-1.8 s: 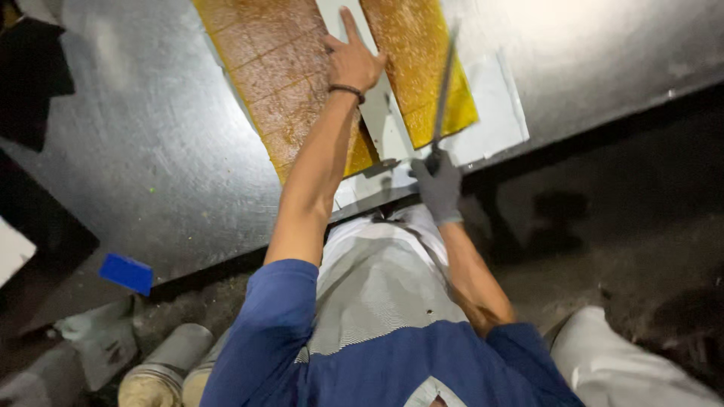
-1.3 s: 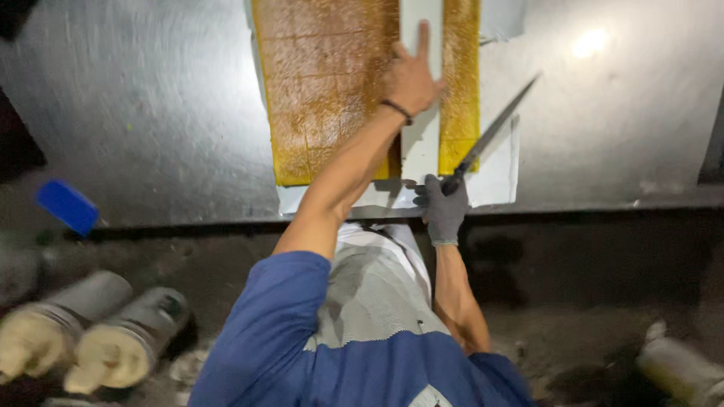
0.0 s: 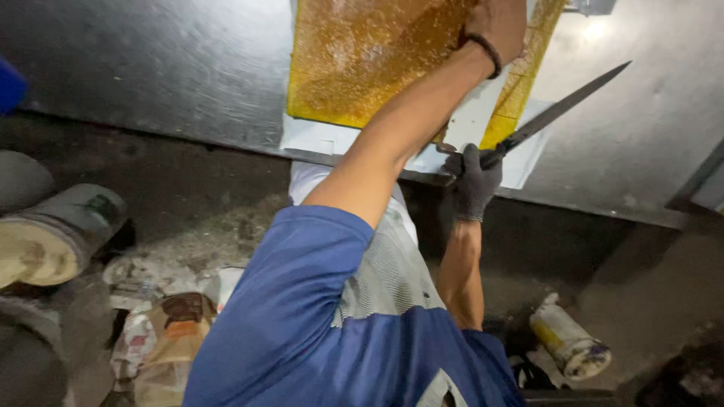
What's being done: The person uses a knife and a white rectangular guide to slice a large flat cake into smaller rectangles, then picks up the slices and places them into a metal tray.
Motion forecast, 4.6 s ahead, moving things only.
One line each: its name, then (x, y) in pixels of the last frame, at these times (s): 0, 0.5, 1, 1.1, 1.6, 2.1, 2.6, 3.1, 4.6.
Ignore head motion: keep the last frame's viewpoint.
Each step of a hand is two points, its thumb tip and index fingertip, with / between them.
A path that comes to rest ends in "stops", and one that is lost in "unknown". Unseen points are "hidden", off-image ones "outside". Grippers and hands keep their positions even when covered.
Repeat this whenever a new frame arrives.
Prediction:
long kitchen knife with black handle: (536, 122) (529, 126) (519, 113) (534, 112) (501, 10) outside outside outside outside
white rectangular cutting guide: (486, 85) (484, 94) (461, 74) (452, 70) (445, 44) (451, 28) outside outside (435, 10)
left hand: (520, 44)/(517, 3) (510, 42)/(508, 34) (476, 54)/(474, 39) (461, 60)/(462, 31) (423, 65)/outside (435, 84)/(462, 2) (439, 68)/outside (440, 75)/outside (416, 77)/outside
right hand: (471, 149)/(477, 155) (467, 148)/(471, 156) (468, 151)/(470, 157) (485, 155)/(490, 153) (472, 65)/(503, 33) (467, 29)/(484, 24) (482, 16)/outside (475, 12)/outside (458, 12)/outside

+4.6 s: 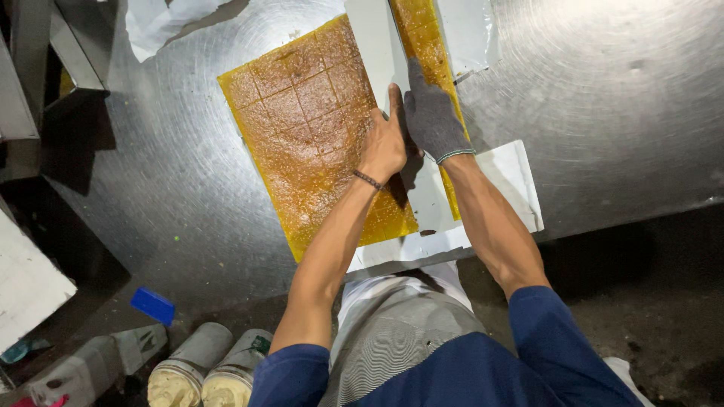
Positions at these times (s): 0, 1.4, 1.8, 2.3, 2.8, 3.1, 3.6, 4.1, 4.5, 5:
long kitchen knife with black handle: (405, 51) (406, 86) (414, 132) (420, 180) (431, 212) (434, 223) (456, 250) (371, 202) (305, 164) (241, 155)
white rectangular cutting guide: (396, 102) (392, 104) (387, 110) (377, 113) (376, 114) (375, 113) (387, 105) (374, 111) (236, 182) (178, 179)
left hand: (419, 150)/(388, 83) (389, 141)/(392, 84) (418, 154)/(389, 83) (418, 154)/(391, 86) (415, 152)/(389, 83) (417, 151)/(393, 82) (420, 124)/(397, 56) (427, 134)/(400, 96) (270, 204)/(226, 189) (320, 169)/(304, 157)
right hand: (408, 95)/(418, 56) (422, 129)/(427, 97) (439, 179)/(443, 144) (453, 227)/(457, 196) (471, 275)/(473, 242) (470, 282)/(475, 251) (484, 312)/(492, 287) (479, 270)/(498, 243) (340, 236)/(324, 203) (486, 84)/(483, 67)

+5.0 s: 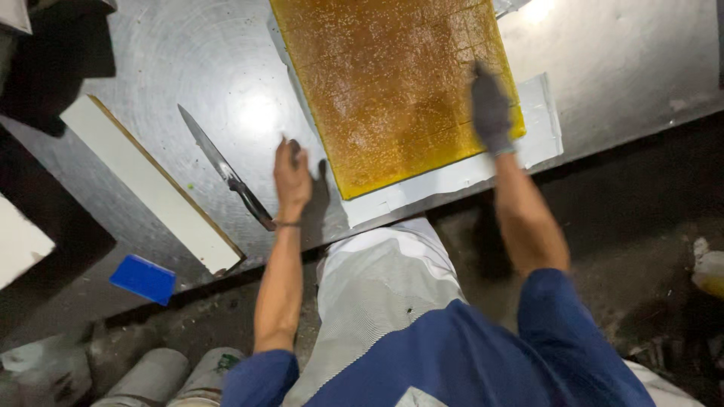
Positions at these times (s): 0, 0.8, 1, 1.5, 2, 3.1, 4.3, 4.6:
large flat golden cake: (396, 74) (396, 33) (396, 35) (289, 93) stops
rectangular metal tray: hidden hidden hidden outside outside (569, 50) stops
green and yellow cake slice: hidden hidden hidden hidden hidden hidden (426, 131) (441, 128)
left hand: (304, 151)/(288, 138) (298, 85)/(289, 86) (311, 75)/(280, 66) (328, 141)/(313, 150) (311, 113)/(293, 110) (270, 125)/(253, 124) (348, 164)/(369, 136) (393, 186)/(353, 140)
right hand: (475, 83)/(474, 66) (482, 58)/(497, 20) outside outside outside/(723, 35) (647, 94)/(637, 115) (435, 123)/(455, 106) (448, 125)/(470, 95)

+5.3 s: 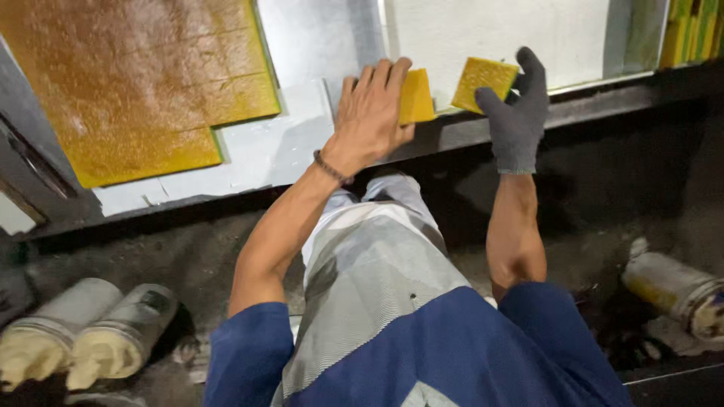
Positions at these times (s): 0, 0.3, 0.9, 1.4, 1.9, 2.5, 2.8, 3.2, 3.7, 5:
green and yellow cake slice: (414, 97) (422, 86) (423, 83) (405, 89) (397, 90) (442, 98) stops
green and yellow cake slice: (484, 86) (480, 83) (482, 82) (422, 81) (418, 89) (462, 96) stops
green and yellow cake slice: hidden hidden hidden hidden hidden hidden (234, 152) (240, 147) (147, 195) (488, 61)
green and yellow cake slice: hidden hidden hidden hidden hidden hidden (177, 167) (177, 167) (219, 136) (519, 55)
left hand: (408, 129)/(404, 61) (422, 109)/(420, 52) (410, 80)/(423, 61) (407, 93)/(394, 75) (398, 118)/(396, 65) (373, 137)/(367, 91) (258, 176)/(248, 159) (227, 178)/(218, 164) (175, 212)/(150, 174) (477, 94)/(482, 37)
right hand: (481, 94)/(524, 49) (481, 89)/(515, 48) (481, 87)/(516, 52) (419, 91)/(438, 56) (410, 93)/(413, 64) (442, 99)/(452, 72) (305, 163)/(313, 145) (254, 150)/(280, 130) (240, 142)/(257, 118) (502, 62)/(506, 26)

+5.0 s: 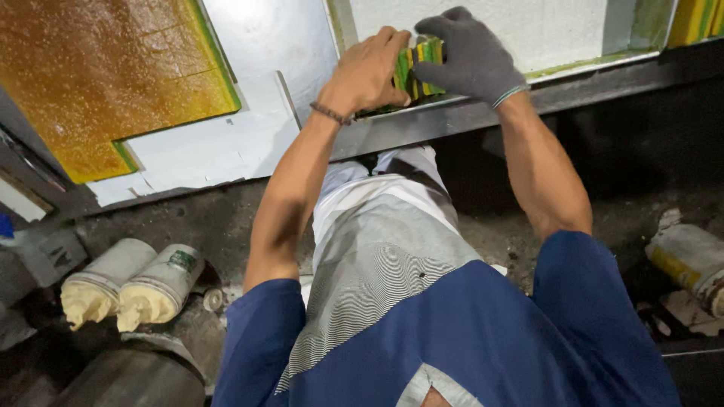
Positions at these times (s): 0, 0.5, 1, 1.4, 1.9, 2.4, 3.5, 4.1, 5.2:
green and yellow cake slice: (404, 68) (430, 146) stops
green and yellow cake slice: (430, 63) (454, 150) stops
green and yellow cake slice: hidden hidden (132, 152) (129, 147) (117, 164) (240, 157) (429, 113) (499, 149) (499, 149)
green and yellow cake slice: hidden hidden (137, 159) (139, 152) (177, 178) (411, 153) (455, 95) (510, 134) (510, 134)
green and yellow cake slice: hidden hidden hidden hidden hidden hidden hidden (248, 125) (162, 181)
green and yellow cake slice: hidden hidden hidden hidden hidden hidden hidden (216, 134) (245, 110)
left hand: (404, 100)/(404, 36) (386, 84)/(369, 14) (122, 167)/(103, 160) (142, 150)/(115, 142) (139, 150)/(107, 147) (253, 143)/(242, 104) (446, 74)/(428, 83) (272, 142)/(270, 119) (208, 189)/(158, 150)
right hand: (419, 69)/(425, 24) (431, 51)/(440, 8) (186, 172)/(199, 147) (149, 151)/(170, 134) (202, 173)/(206, 147) (422, 158)/(449, 131) (446, 117)/(455, 72) (337, 158)/(340, 130) (263, 99)/(290, 70)

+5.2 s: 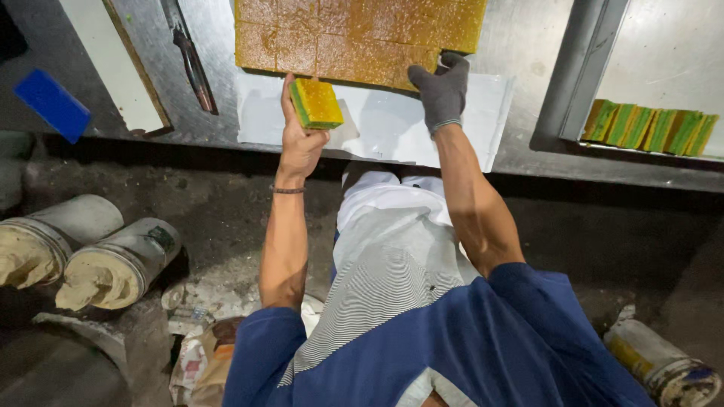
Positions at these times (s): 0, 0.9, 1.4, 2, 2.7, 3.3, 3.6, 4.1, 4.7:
green and yellow cake slice: (317, 103) outside (716, 137) outside stops
green and yellow cake slice: (416, 68) outside (703, 142) outside outside stops
green and yellow cake slice: hidden hidden hidden hidden hidden (364, 103) (380, 100) (314, 130) (381, 123)
green and yellow cake slice: hidden hidden hidden hidden hidden (346, 98) (346, 98) (344, 87) (484, 131)
left hand: (328, 136)/(291, 76) (624, 166)/(675, 117) (613, 161)/(611, 128) (577, 173)/(590, 119) (588, 173)/(601, 109) (367, 121)/(352, 99) (334, 113)/(325, 91) (267, 126)/(299, 97) (383, 152)/(353, 75)
right hand: (413, 69)/(442, 55) (686, 156)/(717, 130) (638, 146)/(634, 122) (597, 176)/(609, 116) (632, 172)/(662, 103) (509, 161)/(507, 139) (368, 101)/(409, 85) (356, 83)/(392, 69) (473, 135)/(478, 108)

